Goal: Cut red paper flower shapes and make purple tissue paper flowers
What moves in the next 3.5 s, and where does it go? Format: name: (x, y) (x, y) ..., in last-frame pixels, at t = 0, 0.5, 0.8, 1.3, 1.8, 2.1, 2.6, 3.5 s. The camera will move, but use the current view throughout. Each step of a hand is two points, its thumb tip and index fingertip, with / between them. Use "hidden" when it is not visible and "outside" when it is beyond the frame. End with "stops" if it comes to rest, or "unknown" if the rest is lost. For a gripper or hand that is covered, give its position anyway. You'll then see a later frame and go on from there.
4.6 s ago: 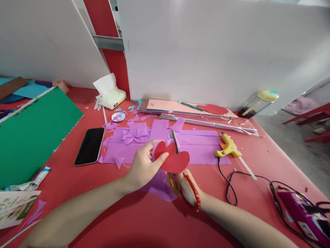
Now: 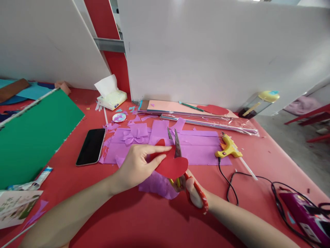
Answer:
red paper flower cutout: (171, 163) (170, 162) (169, 162) (166, 169) (165, 177) (163, 172) stops
red and yellow handled scissors: hidden hidden hidden (185, 161) (187, 161) (184, 163) (191, 162) (192, 161)
left hand: (164, 156)/(170, 148) (164, 155)/(170, 148) (164, 155)/(169, 148) (164, 161)/(173, 156) (164, 166)/(174, 142) (163, 160)/(169, 140) (165, 163)/(172, 151) (165, 166)/(173, 166)

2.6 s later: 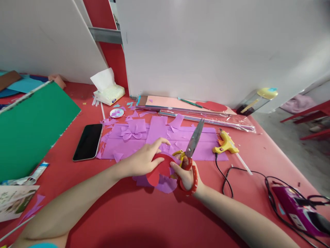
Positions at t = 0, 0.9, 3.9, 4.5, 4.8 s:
red paper flower cutout: (160, 168) (161, 167) (164, 140) (164, 140) (161, 139)
left hand: (163, 158)/(170, 146) (163, 161)/(170, 162) (162, 136)/(165, 133) (162, 135)/(166, 131) (160, 135)/(165, 130)

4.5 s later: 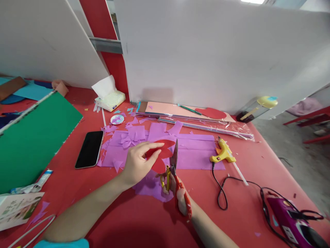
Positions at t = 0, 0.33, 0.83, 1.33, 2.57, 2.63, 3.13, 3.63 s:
red paper flower cutout: (161, 154) (158, 154) (154, 155) (153, 155) (153, 157) (153, 157) (150, 157) (150, 156)
left hand: (159, 150)/(163, 145) (157, 150)/(162, 144) (154, 150)/(160, 145) (153, 150)/(160, 145) (154, 151)/(160, 148) (153, 151)/(160, 148) (150, 151)/(158, 143) (148, 151)/(154, 134)

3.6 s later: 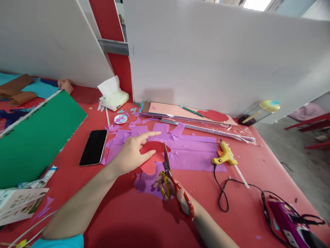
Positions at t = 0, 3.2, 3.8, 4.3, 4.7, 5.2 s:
red paper flower cutout: (154, 156) (152, 150) (153, 151) (156, 151) (158, 164) (153, 161)
red and yellow handled scissors: (169, 173) hidden (189, 138) (190, 130) (176, 138) (182, 145)
left hand: (153, 150)/(159, 134) (151, 146)/(153, 125) (153, 146)/(152, 123) unknown

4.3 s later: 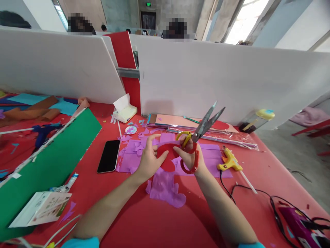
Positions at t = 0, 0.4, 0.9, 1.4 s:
red paper flower cutout: (167, 156) (170, 167) (165, 164) (165, 164)
red and yellow handled scissors: (195, 137) (184, 144) (189, 150) (188, 169)
right hand: (175, 147)/(181, 144) (173, 155)/(175, 150) (182, 158)/(182, 153) (190, 178)/(179, 169)

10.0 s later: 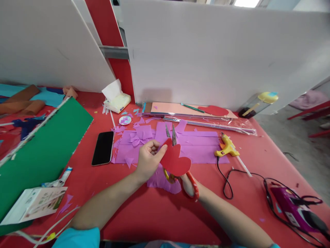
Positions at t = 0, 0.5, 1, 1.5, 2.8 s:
red paper flower cutout: (174, 158) (175, 159) (171, 154) (165, 157) (175, 169)
red and yellow handled scissors: hidden (177, 161) (177, 160) (181, 161) (202, 165)
left hand: (166, 145)/(160, 151) (167, 146)/(160, 152) (164, 142)/(158, 147) (163, 144)/(160, 147) (173, 164)/(170, 164)

